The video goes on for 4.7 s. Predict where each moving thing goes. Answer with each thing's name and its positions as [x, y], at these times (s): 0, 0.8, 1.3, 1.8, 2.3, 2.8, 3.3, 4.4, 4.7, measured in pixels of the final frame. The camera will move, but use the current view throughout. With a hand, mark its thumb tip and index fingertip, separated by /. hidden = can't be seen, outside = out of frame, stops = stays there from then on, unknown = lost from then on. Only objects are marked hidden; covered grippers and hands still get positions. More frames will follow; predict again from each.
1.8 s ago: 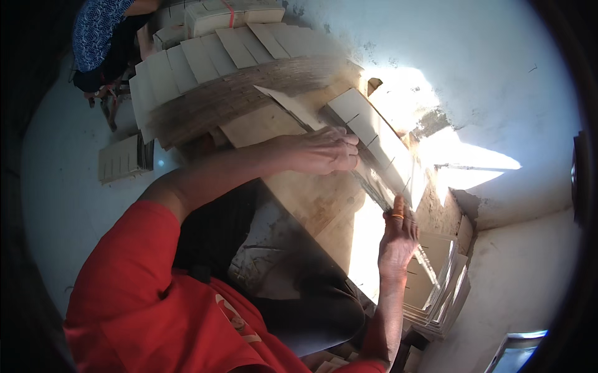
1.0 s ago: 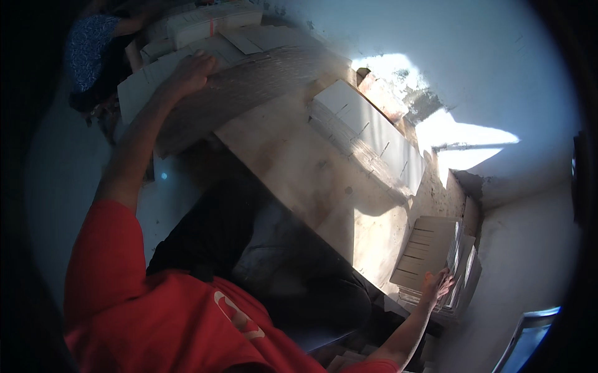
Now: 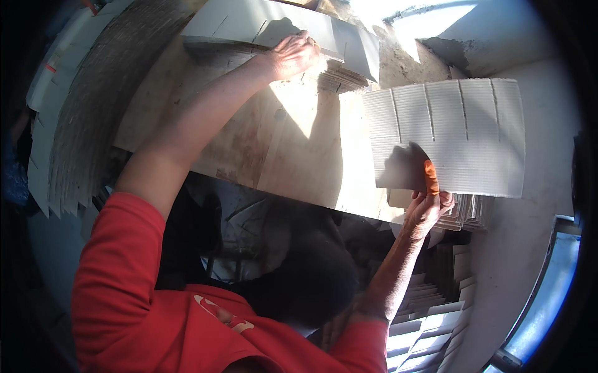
short slotted cardboard sheet: [444, 138] [419, 118] [419, 108] [404, 103] [392, 101] stops
long slotted cardboard strip: [276, 33] [242, 67] [247, 86] [275, 134] [264, 134] [263, 133] [263, 137] [266, 175] [266, 174]
long slotted cardboard strip: hidden hidden [276, 28] [276, 28] [262, 31] [262, 35] [262, 46] [275, 127] [275, 127]
left hand: [305, 57]/[311, 48] [313, 78]/[320, 65] [320, 117]/[331, 106] [319, 74]/[317, 39] [309, 55]/[310, 53] [317, 52]/[312, 51] [316, 86]/[325, 77] [319, 56]/[331, 48] [324, 55]/[332, 46]
right hand: [433, 168]/[428, 181] [389, 146]/[384, 162] [376, 145]/[365, 158] [357, 139]/[351, 151] [351, 137]/[348, 151] [352, 140]/[350, 151] [353, 131]/[349, 144] [367, 141]/[372, 140] [366, 136]/[368, 140]

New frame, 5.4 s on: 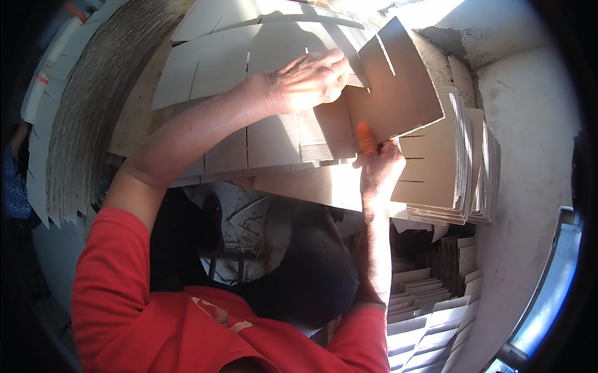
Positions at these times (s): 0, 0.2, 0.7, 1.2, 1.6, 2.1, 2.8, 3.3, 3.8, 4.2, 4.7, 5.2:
short slotted cardboard sheet: [391, 93] [394, 97] [404, 97] [402, 99] [396, 93] [393, 84] [396, 72] [372, 119] [365, 132] [375, 151] [378, 152] [342, 149]
long slotted cardboard strip: [262, 172] [260, 175] [264, 173] [269, 171] [263, 172] [260, 168] [232, 208] [254, 182] [255, 152] [270, 156] [279, 158] [273, 176]
long slotted cardboard strip: [266, 142] [264, 146] [267, 156] [270, 165] [266, 167] [263, 164] [213, 212] [247, 168] [257, 130] [280, 136] [284, 139] [266, 138]
long slotted cardboard strip: [257, 61] [250, 58] [260, 106] [278, 117] [272, 116] [269, 131] [236, 162] [249, 137] [281, 111] [318, 117] [310, 114] [240, 106]
long slotted cardboard strip: [257, 11] [257, 11] [257, 11] [262, 26] [253, 27] [254, 34] [178, 72] [230, 117] [237, 85] [244, 87] [234, 90] [214, 90]
short slotted cardboard sheet: [428, 166] [428, 166] [428, 166] [428, 166] [428, 166] [428, 166] [428, 166] [428, 166] [428, 166] [428, 166] [451, 172] [434, 258]
left hand: [338, 84]/[339, 74] [338, 93]/[343, 83] [353, 159]/[350, 115] [308, 47]/[311, 43] [315, 30]/[323, 18] [339, 72]/[346, 59] [289, 62]/[304, 37] [292, 69]/[292, 29] [271, 111]/[269, 62] [365, 106]/[368, 80] [366, 84]/[362, 81] [260, 150]/[264, 148]
right hand: [363, 132]/[370, 134] [390, 127]/[397, 123] [399, 133]/[402, 129] [391, 141]/[397, 134] [376, 142]/[381, 133] [372, 133]/[408, 116] [377, 152]/[425, 98] [374, 72]/[361, 40] [442, 130]/[457, 117] [433, 174]/[458, 163] [454, 170]/[469, 171] [483, 159]/[511, 112]

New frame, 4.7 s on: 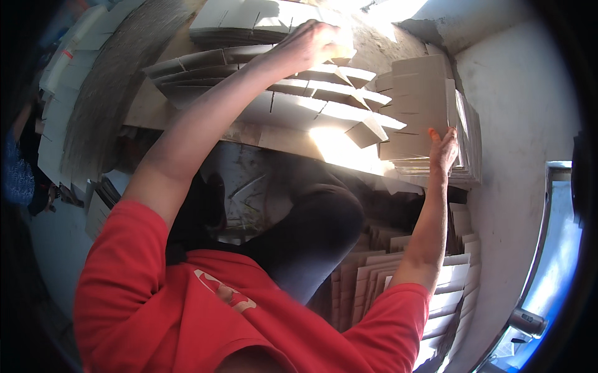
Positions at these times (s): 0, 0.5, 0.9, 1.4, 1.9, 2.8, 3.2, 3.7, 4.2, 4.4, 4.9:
short slotted cardboard sheet: [359, 101] [329, 97] [303, 95] [303, 96] [301, 99] hidden hidden [351, 95] [349, 97] [349, 91] hidden
long slotted cardboard strip: [280, 110] [276, 123] [269, 131] [271, 135] [256, 129] [257, 125] [263, 126] [276, 132] [280, 131] [266, 127] [253, 132]
long slotted cardboard strip: [285, 90] [273, 89] [228, 86] [224, 87] [210, 102] [202, 101] [207, 100] [287, 100] [293, 96] [258, 97] [227, 98]
long slotted cardboard strip: [304, 75] [251, 69] [225, 70] [225, 71] [213, 77] [212, 74] [214, 76] [244, 72] [244, 74] [249, 74] [211, 74]
long slotted cardboard strip: [248, 56] [230, 56] [207, 58] [212, 58] [209, 59] [211, 53] [211, 59] [230, 58] [238, 56] [235, 56] [191, 60]
short slotted cardboard sheet: [419, 107] [367, 58] [318, 63] [314, 63] [299, 77] [288, 77] [287, 75] [288, 91] [297, 91] [299, 88] hidden
short slotted cardboard sheet: hidden [395, 152] [395, 152] [395, 152] [395, 152] [395, 152] [395, 152] [395, 152] [404, 109] [428, 90] [151, 99]
left hand: [343, 50]/[341, 49] [265, 102]/[269, 100] [276, 118]/[274, 109] [280, 116]/[278, 107] [255, 87]/[252, 90] [256, 85]/[257, 84] [256, 85]/[256, 84] [281, 119]/[282, 76] [287, 119]/[289, 73] [239, 120]/[237, 86] [229, 126]/[231, 118]
right hand: [432, 128]/[447, 129] [436, 84]/[450, 49] [401, 84]/[410, 43] [392, 88]/[400, 47] [371, 96]/[371, 57] [333, 107]/[323, 58] [338, 95]/[321, 63] [403, 101]/[415, 88] [427, 133]/[437, 130] [445, 123]/[453, 122] [364, 77]/[377, 35]

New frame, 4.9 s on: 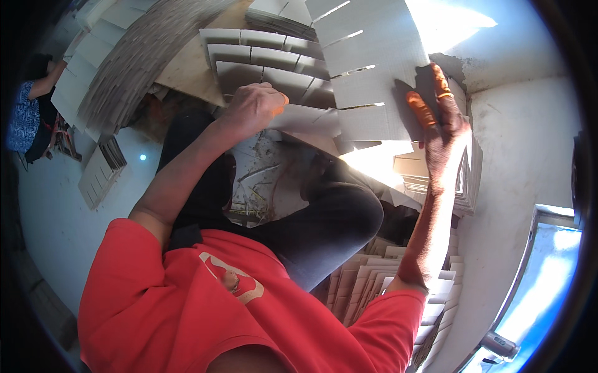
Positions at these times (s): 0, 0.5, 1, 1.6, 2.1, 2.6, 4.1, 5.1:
short slotted cardboard sheet: hidden hidden hidden [378, 88] [395, 110] [391, 108] hidden [364, 84]
long slotted cardboard strip: [301, 121] [297, 120] [295, 119] [302, 116] [318, 120] [314, 117] [268, 114] [332, 124]
long slotted cardboard strip: [285, 84] [281, 82] [284, 83] [295, 86] [315, 89] [312, 88] [247, 72] [305, 83]
long slotted cardboard strip: [276, 58] [268, 58] [268, 61] [288, 61] [314, 69] [309, 67] [234, 52] [289, 60]
long slotted cardboard strip: [269, 39] [262, 39] [259, 41] [273, 42] [312, 50] [306, 49] [220, 36] [274, 40]
short slotted cardboard sheet: hidden hidden hidden [346, 80] [356, 96] [353, 93] hidden [336, 77]
short slotted cardboard sheet: [374, 70] [317, 56] [298, 55] [301, 71] [316, 87] [314, 86] [300, 128] [285, 64]
short slotted cardboard sheet: [411, 166] [411, 166] [411, 166] [411, 166] [411, 166] [442, 131] [246, 44] [247, 66]
left hand: [279, 110]/[283, 103] [279, 107]/[283, 101] [279, 104]/[284, 101] [280, 102]/[283, 96] [270, 109]/[277, 82] [255, 103]/[259, 78] [255, 102]/[258, 96] [260, 101]/[261, 91]
right hand: [417, 102]/[434, 74] [386, 85]/[398, 53] [373, 90]/[383, 59] [336, 117]/[330, 78] [436, 139]/[449, 135] [443, 149]/[448, 163] [328, 60]/[329, 35] [286, 130]/[285, 73]

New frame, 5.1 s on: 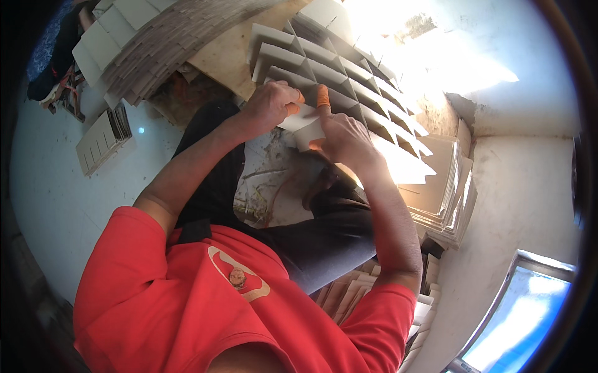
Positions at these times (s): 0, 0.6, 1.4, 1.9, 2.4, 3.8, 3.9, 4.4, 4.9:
long slotted cardboard strip: [360, 149] [325, 124] hidden hidden hidden hidden hidden hidden hidden
long slotted cardboard strip: [344, 104] [333, 96] hidden hidden hidden hidden hidden hidden hidden
long slotted cardboard strip: [325, 56] [337, 71] hidden hidden hidden hidden hidden hidden hidden
short slotted cardboard sheet: [430, 182] [430, 182] [430, 182] [430, 182] [437, 175] [441, 123] [440, 123] [446, 128] [450, 132]
long slotted cardboard strip: [346, 33] [346, 33] [346, 33] [346, 33] [346, 33] [351, 45] [349, 46] [351, 56] [350, 90]
left hand: [297, 110]/[301, 102] [304, 88]/[329, 54] outside [171, 5]/outside [251, 20]/[255, 5] [372, 68]/[374, 68] [375, 69]/[375, 69] [378, 94]/[387, 90] [376, 134]/[388, 130]
right hand: [316, 144]/[328, 90] [375, 95]/[382, 98] [424, 136]/[441, 123] [433, 195]/[436, 194] [431, 196]/[444, 201] [415, 158]/[415, 159] [412, 154]/[411, 157] [415, 150]/[413, 153] [410, 149]/[405, 151]

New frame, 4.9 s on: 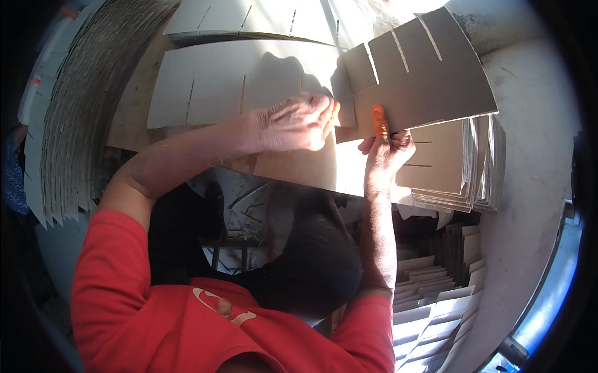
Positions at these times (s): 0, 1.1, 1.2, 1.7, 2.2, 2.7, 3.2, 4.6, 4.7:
short slotted cardboard sheet: [416, 75] [403, 73] [401, 69] [390, 65] [384, 70] [383, 64] [395, 71] [355, 47] [328, 46]
long slotted cardboard strip: [245, 84] [261, 118] [260, 117] [261, 119] [260, 144] [266, 157] hidden hidden hidden
long slotted cardboard strip: [262, 17] [244, 31] [241, 30] [237, 38] [242, 63] [262, 113] [272, 111] [242, 130] [249, 144]
long slotted cardboard strip: hidden hidden hidden hidden [255, 12] [255, 12] [251, 14] [226, 36] [235, 39]
left hand: [320, 117]/[333, 105] [313, 48]/[313, 42] [310, 49]/[310, 43] [307, 53]/[306, 48] [312, 104]/[322, 93] [326, 76]/[324, 44] [295, 35]/[293, 33] [328, 77]/[336, 66] [334, 83]/[337, 73]
right hand: [380, 117]/[373, 123] [367, 125]/[361, 127] [361, 118]/[359, 125] [364, 132]/[354, 120] [374, 118]/[375, 119] [372, 118]/[372, 124] [364, 122]/[367, 125] [384, 115]/[389, 112] [390, 118]/[394, 115]

